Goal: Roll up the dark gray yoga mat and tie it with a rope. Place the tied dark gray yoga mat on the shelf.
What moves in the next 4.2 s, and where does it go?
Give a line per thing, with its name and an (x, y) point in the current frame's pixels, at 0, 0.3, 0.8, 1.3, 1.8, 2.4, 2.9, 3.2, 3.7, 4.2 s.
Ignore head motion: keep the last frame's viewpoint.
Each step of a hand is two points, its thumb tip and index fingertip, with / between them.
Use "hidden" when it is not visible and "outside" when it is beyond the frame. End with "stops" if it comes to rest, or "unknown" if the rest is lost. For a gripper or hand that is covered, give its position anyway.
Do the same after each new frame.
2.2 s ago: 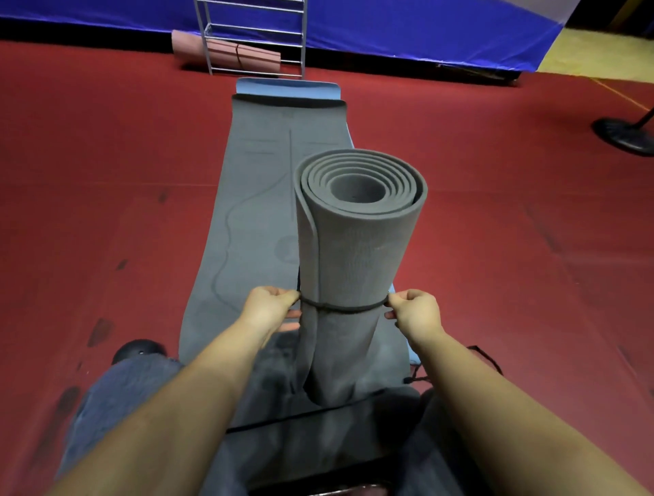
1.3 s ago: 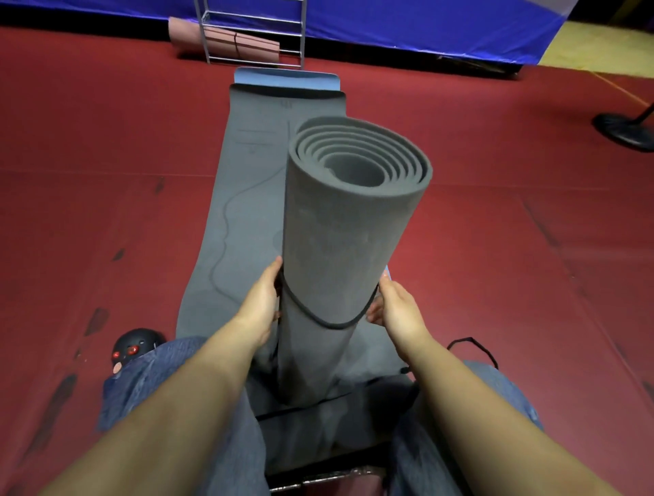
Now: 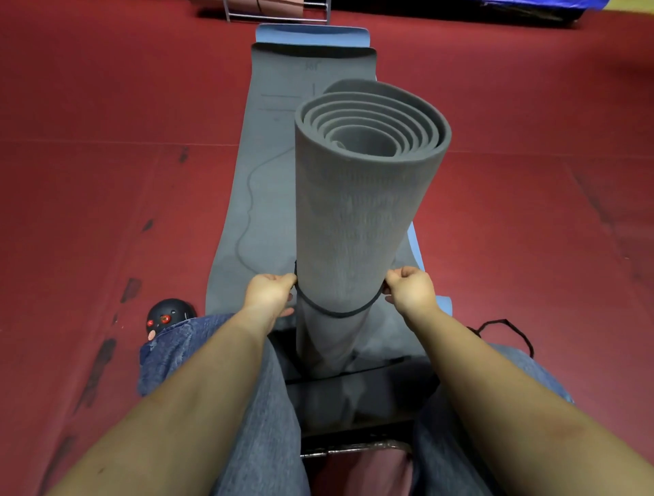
rolled dark gray yoga mat: (347, 248) (350, 249) (373, 248) (399, 222) (358, 257) (340, 296) (340, 312) (343, 311) (336, 304) (378, 218)
black rope loop: (338, 314) (341, 316) (348, 306) (364, 295) (362, 253) (368, 292) (370, 310) (370, 308) (373, 300) (455, 223)
left hand: (292, 277)/(289, 283) (295, 281)/(291, 285) (340, 302)/(317, 270) (392, 277)/(347, 249) (373, 264)/(359, 226) (348, 311)/(358, 269) (304, 340)/(303, 281) (307, 337)/(306, 280) (299, 333)/(299, 275) (305, 261)/(312, 148)
right hand: (385, 273)/(386, 280) (386, 281)/(390, 289) (371, 301)/(394, 261) (380, 258)/(409, 250) (398, 245)/(376, 261) (378, 287)/(366, 307) (387, 331)/(385, 278) (385, 335)/(382, 277) (387, 330)/(383, 274) (466, 280)/(485, 164)

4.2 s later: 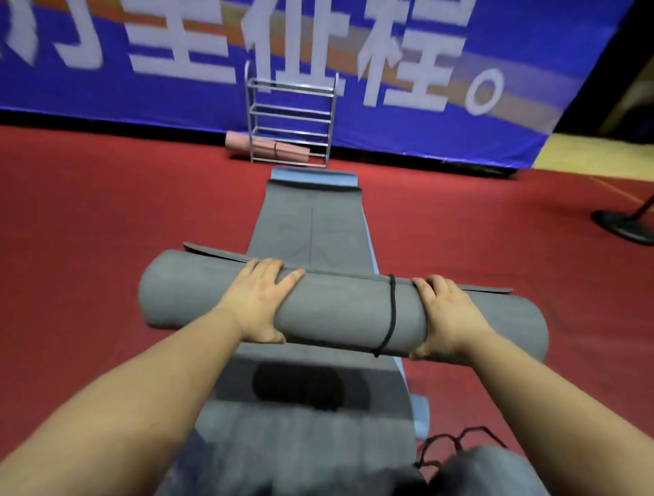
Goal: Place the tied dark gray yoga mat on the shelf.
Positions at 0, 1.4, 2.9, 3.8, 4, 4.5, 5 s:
rolled dark gray yoga mat: (342, 310) outside outside outside outside outside (178, 51)
black rope loop: (392, 315) outside outside outside outside outside (189, 50)
left hand: (291, 339)/(302, 263) (183, 4)/outside outside outside outside outside (161, 54)/(167, 43)
right hand: (404, 357)/(412, 279) outside outside outside outside (174, 0)/outside (193, 57)/(200, 46)

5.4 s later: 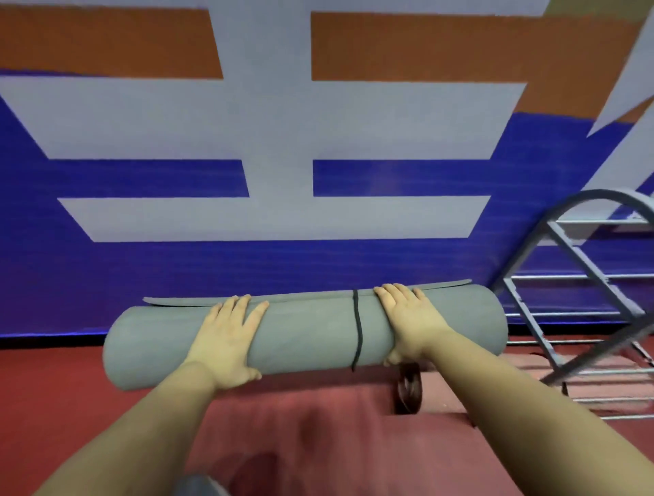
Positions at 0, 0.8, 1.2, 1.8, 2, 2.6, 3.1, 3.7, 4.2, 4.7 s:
rolled dark gray yoga mat: (312, 332) (350, 347) (359, 343) (410, 342) (417, 340) (480, 340) (494, 342) (520, 345) (547, 339) (544, 341)
black rope loop: (359, 329) (409, 348) (414, 344) (469, 344) (483, 341) (564, 335) (569, 338) (589, 342) (621, 350) (619, 345)
left hand: (269, 371)/(266, 293) (330, 380)/(326, 309) (336, 376)/(333, 307) (390, 374)/(385, 311) (407, 367)/(402, 306) (483, 359)/(483, 309) (435, 330)/(393, 278) (439, 332)/(403, 321) (470, 321)/(436, 324) (473, 332)/(436, 331)
right hand: (383, 359)/(374, 282) (428, 378)/(417, 305) (434, 373)/(423, 304) (483, 368)/(474, 305) (502, 359)/(507, 301) (495, 369)/(498, 303) (490, 366)/(493, 305) (485, 371)/(499, 301) stops

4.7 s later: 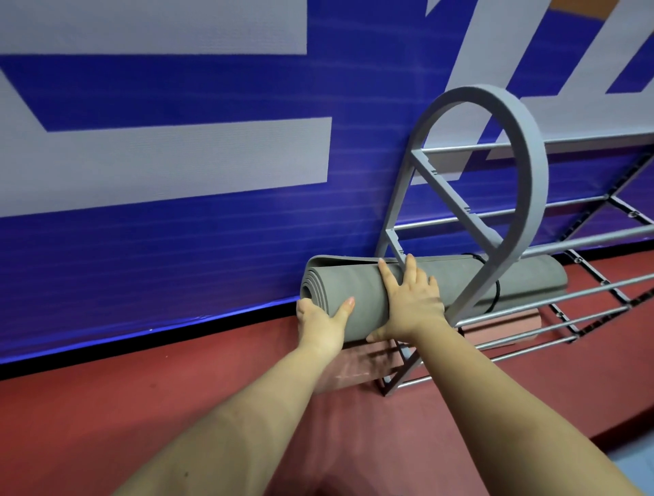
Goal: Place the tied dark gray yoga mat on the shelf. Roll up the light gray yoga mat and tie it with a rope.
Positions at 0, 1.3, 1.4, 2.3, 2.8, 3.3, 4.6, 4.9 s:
black rope loop: (497, 285) hidden hidden hidden hidden (504, 299) stops

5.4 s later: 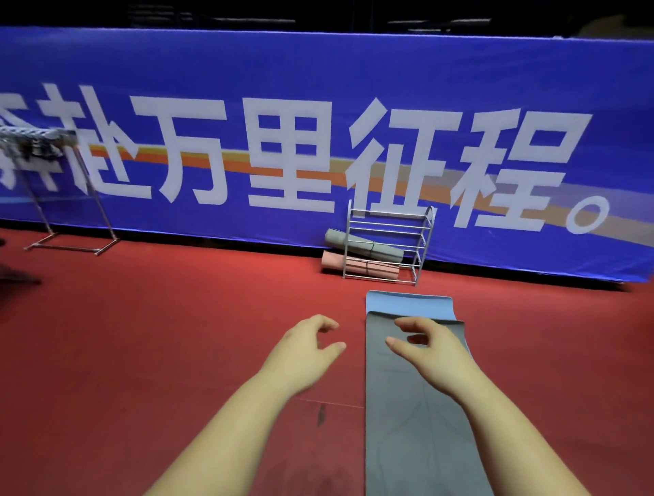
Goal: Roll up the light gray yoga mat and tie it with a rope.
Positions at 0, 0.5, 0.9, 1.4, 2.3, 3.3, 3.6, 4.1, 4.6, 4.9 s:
left hand: (342, 338)/(338, 321) (325, 445)/(325, 412) (330, 434)/(327, 398) (410, 356)/(396, 331) (534, 461)/(506, 403) outside outside/(592, 484) outside outside outside
right hand: (385, 337)/(392, 320) (380, 455)/(396, 420) (394, 441)/(410, 398) (461, 341)/(458, 320) (620, 486)/(610, 437) outside outside outside outside outside

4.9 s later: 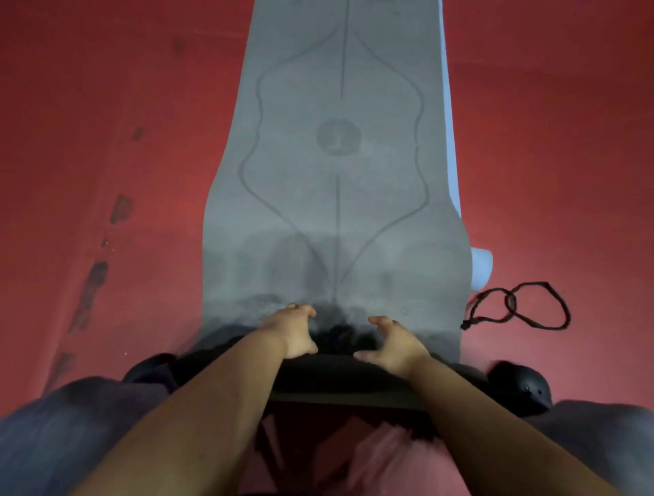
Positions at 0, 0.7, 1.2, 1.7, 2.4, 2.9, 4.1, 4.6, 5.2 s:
light gray yoga mat with line pattern: (338, 137) (339, 146) (341, 137) (364, 44) (350, 156) (348, 140) (347, 136) stops
left hand: (317, 347)/(314, 309) (308, 370)/(305, 346) (308, 288)/(301, 254) unknown
right hand: (353, 357)/(369, 319) (361, 376)/(366, 353) (417, 332)/(437, 277) unknown

